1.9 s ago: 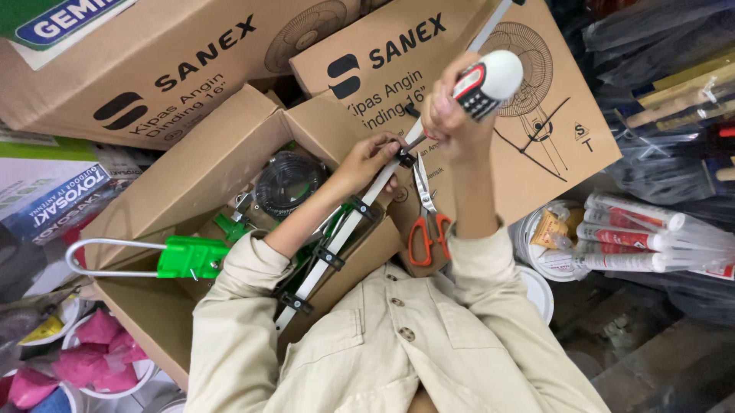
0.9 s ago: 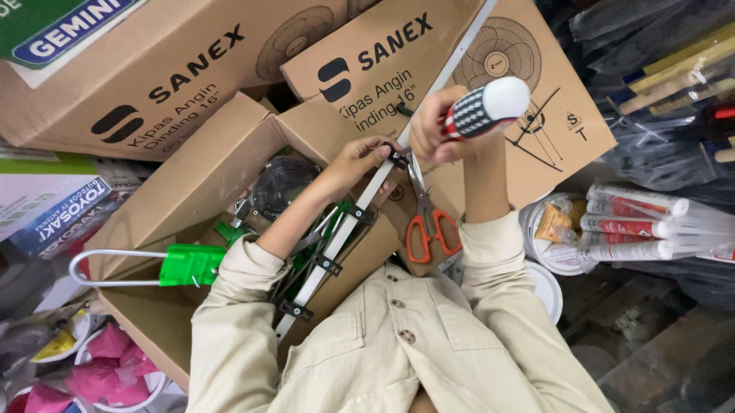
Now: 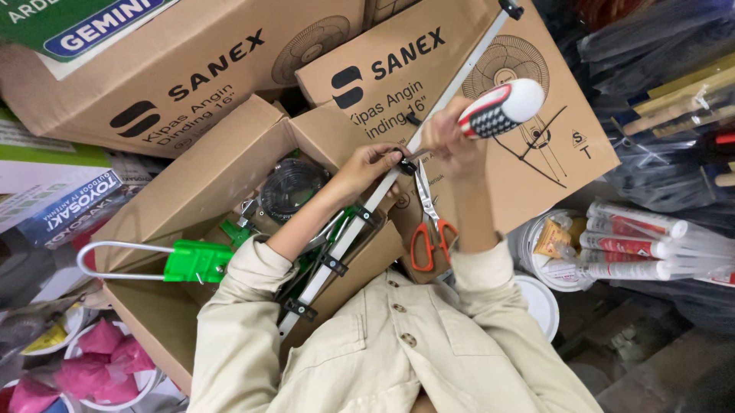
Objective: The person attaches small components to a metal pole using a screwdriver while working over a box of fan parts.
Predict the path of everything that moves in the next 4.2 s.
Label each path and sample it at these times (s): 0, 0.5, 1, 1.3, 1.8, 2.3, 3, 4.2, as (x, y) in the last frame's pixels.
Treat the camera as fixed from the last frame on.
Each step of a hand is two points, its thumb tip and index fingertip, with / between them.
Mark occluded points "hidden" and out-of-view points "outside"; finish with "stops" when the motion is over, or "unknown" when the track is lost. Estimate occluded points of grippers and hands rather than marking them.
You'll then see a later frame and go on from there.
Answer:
screwdriver with stars-and-stripes handle: (477, 120) (482, 160) (466, 138) (496, 143) (499, 135) (480, 141) (491, 140) (472, 169)
right hand: (458, 132)/(449, 127) (465, 203)/(459, 188) (431, 138)/(437, 138) (495, 190)/(481, 157) (514, 112)/(512, 117) (491, 147)/(469, 118) (490, 133)/(513, 116) (477, 200)/(466, 154)

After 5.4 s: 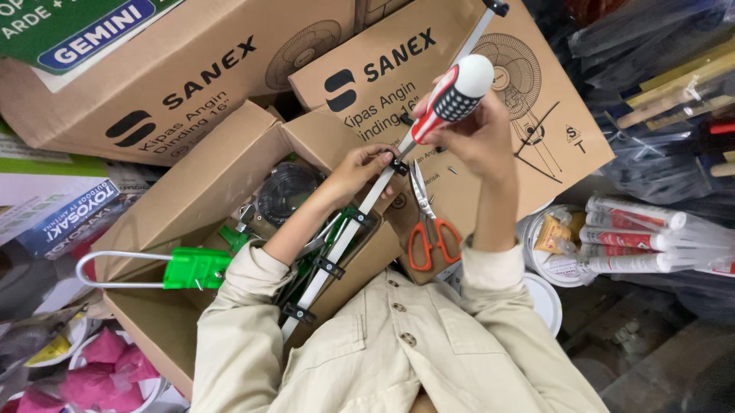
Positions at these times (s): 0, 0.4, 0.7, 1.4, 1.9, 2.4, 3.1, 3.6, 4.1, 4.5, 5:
screwdriver with stars-and-stripes handle: (444, 107) (446, 141) (575, 127) (488, 111) (452, 110) (472, 134) (470, 126) (486, 109) (465, 128) (469, 109) (459, 104)
left hand: (389, 156)/(399, 158) (395, 166)/(406, 165) (388, 153)/(402, 156) (387, 150)/(395, 153) (392, 155)/(396, 158) (389, 153)/(393, 153) (394, 157)/(397, 158) (392, 157)/(396, 157) (394, 157)/(398, 156) (398, 172)/(399, 160) (402, 172)/(404, 161)
right hand: (424, 137)/(439, 84) (424, 142)/(477, 137) (578, 111)/(573, 101) (486, 121)/(481, 91) (471, 124)/(436, 84) (452, 118)/(478, 100) (450, 140)/(474, 95) (483, 95)/(504, 62) (447, 138)/(484, 107) (500, 123)/(479, 58) (442, 113)/(448, 85)

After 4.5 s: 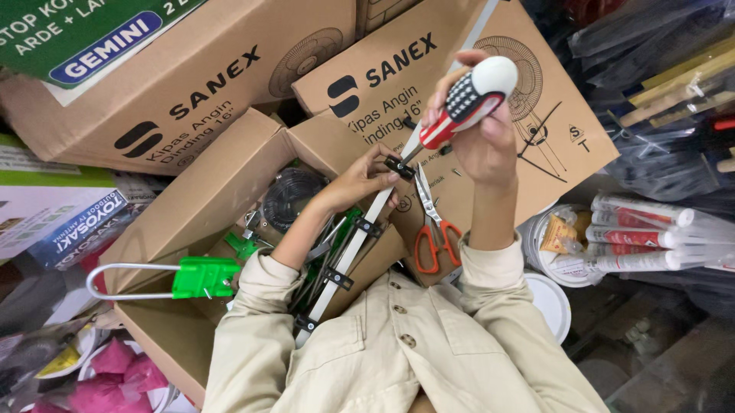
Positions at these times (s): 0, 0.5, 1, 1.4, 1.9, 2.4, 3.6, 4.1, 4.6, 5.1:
screwdriver with stars-and-stripes handle: (457, 110) (448, 106) (446, 104) (436, 142) (442, 143) (481, 133) (456, 103) (462, 132) (458, 135) (473, 136)
right hand: (487, 123)/(466, 60) (431, 116)/(437, 87) (487, 88)/(440, 52) (432, 160)/(452, 107) (429, 174)/(428, 124) (463, 118)/(483, 108) (447, 123)/(442, 105) (465, 161)/(448, 142) (445, 177)/(439, 149) (438, 143)/(447, 131)

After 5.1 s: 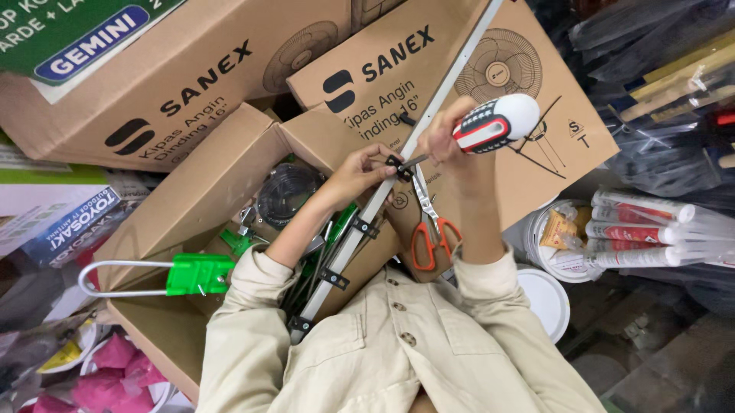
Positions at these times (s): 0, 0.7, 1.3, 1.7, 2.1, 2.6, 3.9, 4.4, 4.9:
screwdriver with stars-and-stripes handle: (477, 132) (478, 137) (471, 124) (468, 132) (484, 129) (479, 131) (473, 130) (478, 148) (457, 155)
right hand: (440, 139)/(449, 127) (465, 133)/(481, 116) (454, 130)/(465, 113) (459, 166)/(471, 100) (451, 140)/(499, 98) (466, 165)/(483, 93) (446, 151)/(475, 98) (496, 187)/(476, 173) (444, 176)/(445, 137)

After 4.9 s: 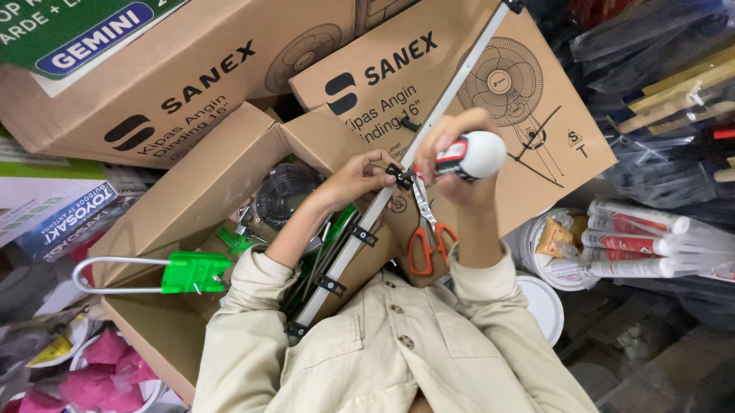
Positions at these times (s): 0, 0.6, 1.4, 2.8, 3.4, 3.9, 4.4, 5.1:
screwdriver with stars-and-stripes handle: (457, 159) (460, 156) (509, 137) (485, 137) (500, 161) (494, 174) (498, 157) (494, 166)
right hand: (445, 181)/(446, 142) (426, 160)/(450, 136) (511, 156)/(496, 135) (467, 145)/(469, 124) (479, 157)/(481, 148) (490, 220)/(476, 200) (465, 142)/(477, 149) (472, 149)/(482, 149)

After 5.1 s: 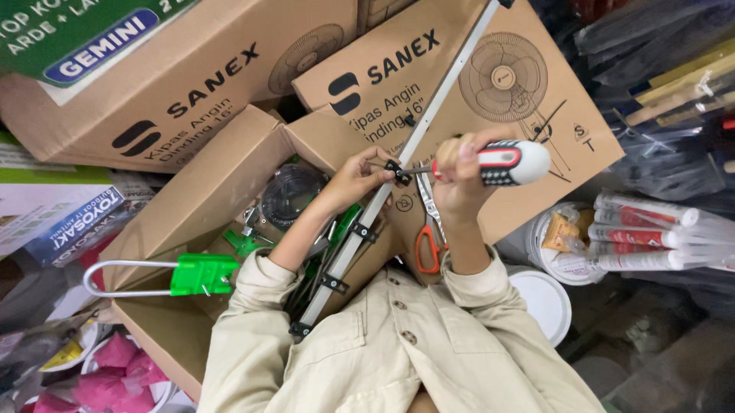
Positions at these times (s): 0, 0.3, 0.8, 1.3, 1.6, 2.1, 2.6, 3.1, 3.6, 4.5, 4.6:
screwdriver with stars-and-stripes handle: (487, 164) (491, 166) (507, 170) (485, 165) (479, 173) (469, 188) (489, 154) (472, 168) (494, 168) (499, 184) (498, 183)
right hand: (464, 148)/(476, 148) (487, 199)/(482, 165) (500, 148)/(506, 152) (484, 209)/(469, 189) (452, 151)/(465, 155) (460, 236)/(459, 209) (454, 158)/(464, 153) (444, 152)/(469, 143) (495, 216)/(480, 191) (496, 230)/(482, 203) (493, 229)/(481, 203)

